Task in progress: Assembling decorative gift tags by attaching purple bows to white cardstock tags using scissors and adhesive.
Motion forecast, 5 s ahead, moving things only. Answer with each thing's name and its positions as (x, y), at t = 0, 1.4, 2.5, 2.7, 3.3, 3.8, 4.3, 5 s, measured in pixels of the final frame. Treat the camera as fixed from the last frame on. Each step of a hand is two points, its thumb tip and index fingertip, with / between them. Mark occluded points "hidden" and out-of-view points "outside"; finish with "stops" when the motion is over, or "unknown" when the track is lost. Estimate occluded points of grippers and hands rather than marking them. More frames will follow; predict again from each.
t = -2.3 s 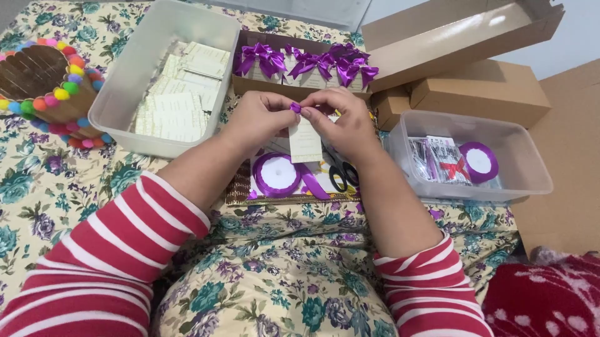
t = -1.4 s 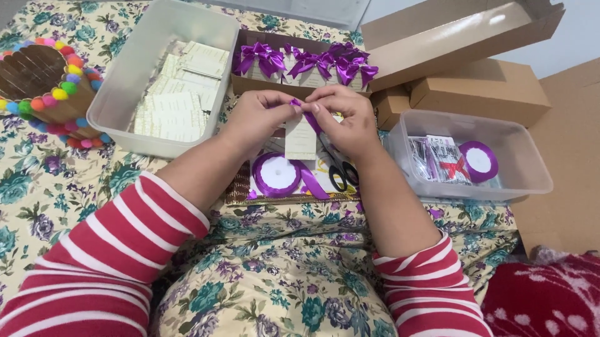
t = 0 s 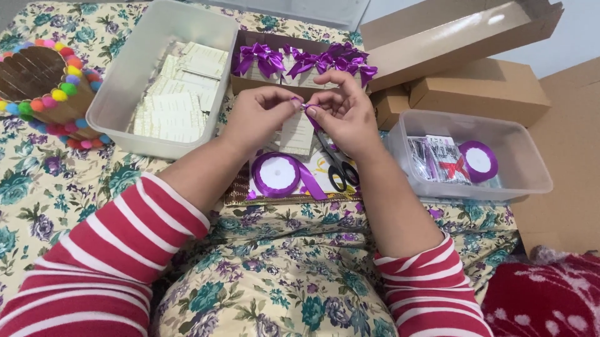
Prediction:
white gift tag with purple bow: (297, 129) (297, 125) (303, 134) (302, 138) (337, 46) (320, 38) (312, 45) (312, 45)
left hand: (295, 106)/(299, 101) (286, 93)/(296, 96) (300, 117)/(300, 113) (301, 120)/(304, 118) (297, 104)/(301, 111) (303, 108)/(304, 114) (301, 107)/(302, 114) (272, 79)/(291, 90)
right hand: (309, 110)/(317, 79) (312, 108)/(316, 87) (311, 112)/(310, 107) (310, 115)/(309, 115) (359, 39)/(362, 36) (333, 23)/(331, 20) (370, 10)/outside (308, 178)/(312, 165)

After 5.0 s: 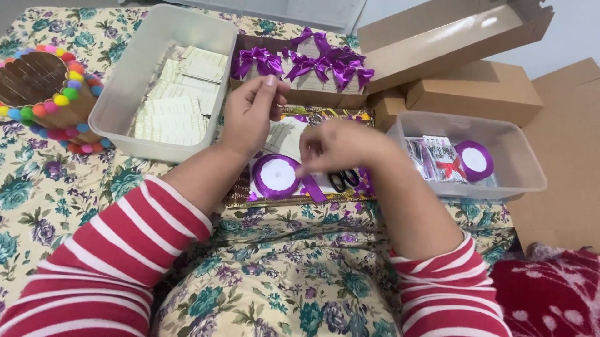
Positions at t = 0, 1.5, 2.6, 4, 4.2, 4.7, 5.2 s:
strip of purple satin ribbon: (312, 187) (292, 138) (323, 111) (327, 112) (327, 112) (327, 114) (324, 110)
left hand: (269, 78)/(288, 89) (303, 114)/(302, 117) (313, 141)/(307, 141) (304, 134)/(307, 125) (304, 137)/(307, 126) (315, 137)/(311, 97) (307, 137)/(311, 106)
right hand: (306, 176)/(309, 164) (308, 109)/(305, 104) (340, 86)/(338, 86) (342, 83)/(349, 72) (343, 84)/(354, 74) (337, 87)/(354, 78) (342, 84)/(344, 77)

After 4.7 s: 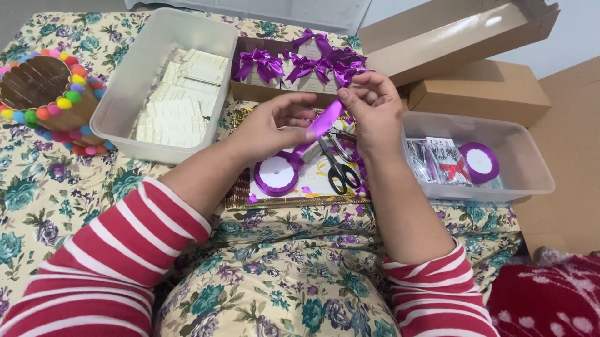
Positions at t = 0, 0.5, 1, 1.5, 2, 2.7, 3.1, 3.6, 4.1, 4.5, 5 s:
black-handled scissors: (335, 165) (335, 165) (335, 165) (335, 165) (335, 165) (335, 165) (335, 165) (335, 165) (329, 153) (334, 164) (344, 162)
strip of purple satin ribbon: (329, 115) (327, 110) (328, 113) (333, 111) (331, 113) (328, 115) (332, 111) (332, 111) (301, 79) (311, 81) (327, 93)
left hand: (318, 138)/(313, 98) (310, 137)/(314, 107) (307, 145)/(314, 131) (304, 152)/(315, 135) (304, 156)/(321, 135) (306, 152)/(317, 133) (308, 150)/(319, 131) (309, 144)/(319, 133) (295, 115)/(302, 96) (299, 127)/(310, 102) (308, 146)/(321, 116)
right hand: (340, 88)/(357, 79) (345, 85)/(347, 78) (334, 96)/(348, 77) (354, 85)/(352, 73) (339, 93)/(351, 75) (332, 97)/(351, 73) (363, 80)/(355, 70) (337, 93)/(350, 76) (337, 161)/(335, 146) (341, 187)/(339, 162) (352, 185)/(355, 163)

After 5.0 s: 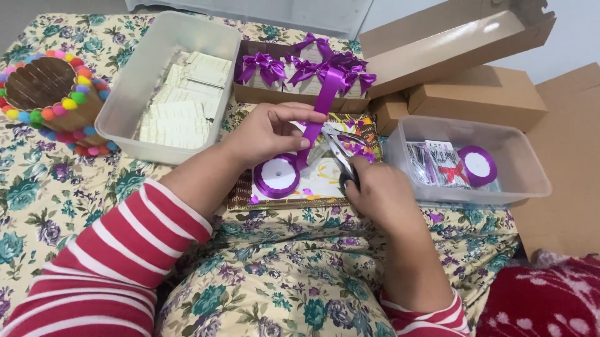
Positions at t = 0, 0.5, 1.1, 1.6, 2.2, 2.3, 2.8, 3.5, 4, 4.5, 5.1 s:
black-handled scissors: (344, 163) (377, 140) (400, 101) (392, 97) (389, 101) (389, 97) (385, 95) (391, 92) (363, 161) (349, 194) (341, 194)
strip of purple satin ribbon: (327, 95) (331, 100) (339, 123) (337, 125) (335, 127) (335, 128) (335, 129) (339, 125) (333, 105) (337, 125) (340, 136)
left hand: (308, 146)/(321, 116) (307, 152)/(321, 124) (317, 150)/(325, 142) (311, 157)/(322, 143) (308, 160)/(320, 140) (310, 161)/(322, 140) (310, 154)/(318, 142) (312, 156)/(322, 143) (312, 153)/(323, 129) (311, 168)/(327, 145) (311, 177)/(328, 154)
right hand: (352, 186)/(355, 164) (357, 167)/(360, 138) (353, 108)/(378, 104) (347, 110)/(373, 99) (348, 109)/(369, 104) (344, 110)/(369, 102) (343, 111)/(370, 99) (354, 101)/(375, 96) (342, 166)/(355, 157) (345, 222)/(345, 201) (335, 222)/(335, 200)

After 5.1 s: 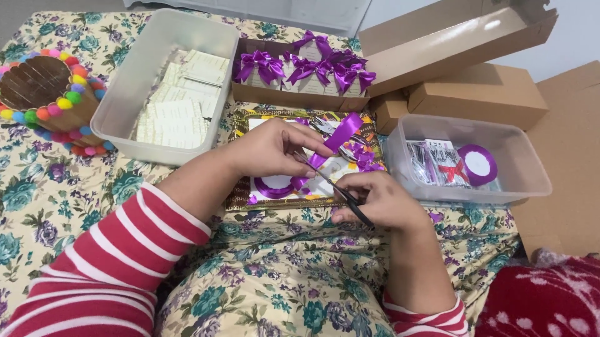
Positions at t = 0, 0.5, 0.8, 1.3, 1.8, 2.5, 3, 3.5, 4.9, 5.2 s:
black-handled scissors: (341, 193) (338, 191) (339, 190) (337, 189) (336, 163) (325, 166) stops
strip of purple satin ribbon: (340, 135) (339, 135) (339, 135) (339, 140) (292, 71) (313, 92) (303, 129) (295, 115) (304, 124) (300, 122)
left hand: (311, 177)/(328, 153) (310, 177)/(328, 153) (311, 177)/(328, 152) (313, 178)/(332, 156) (301, 107)/(298, 83) (304, 118)/(304, 72) (304, 107)/(304, 93) (285, 88)/(288, 86) (297, 124)/(306, 115) (304, 130)/(308, 114)
right hand: (336, 221)/(335, 199) (333, 222)/(334, 202) (332, 218)/(340, 201) (328, 219)/(337, 200) (324, 183)/(351, 161) (328, 125)/(324, 117) (300, 131)/(302, 130) (302, 139)/(304, 127) (311, 132)/(314, 114) (313, 125)/(322, 108)

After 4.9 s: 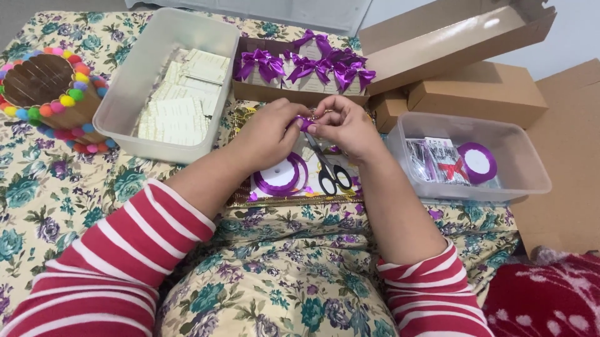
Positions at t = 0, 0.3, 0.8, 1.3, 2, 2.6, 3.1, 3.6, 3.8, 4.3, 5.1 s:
black-handled scissors: (326, 165) (326, 165) (326, 165) (326, 165) (324, 164) (341, 158) (343, 168) (331, 166) (331, 166) (331, 165) (337, 151)
strip of purple satin ribbon: (306, 123) (301, 121) (303, 122) (294, 118) (294, 120) (295, 122) (295, 127) (296, 130) (296, 130) (293, 128) (288, 122)
left hand: (298, 122)/(308, 114) (306, 129)/(310, 113) (306, 129)/(310, 119) (300, 121)/(302, 122) (299, 124)/(304, 124) (304, 127)/(307, 124) (307, 134)/(311, 133) (306, 140)/(310, 139) (306, 141)/(308, 140) (304, 138)/(306, 139) (302, 131)/(310, 129)
right hand: (312, 131)/(315, 112) (315, 124)/(324, 106) (320, 122)/(330, 101) (314, 117)/(316, 107) (333, 187)/(332, 163) (354, 183)/(359, 168) (333, 189)/(333, 160) (325, 190)/(324, 170) (325, 190)/(326, 170) (324, 191)/(328, 175) (331, 176)/(339, 157)

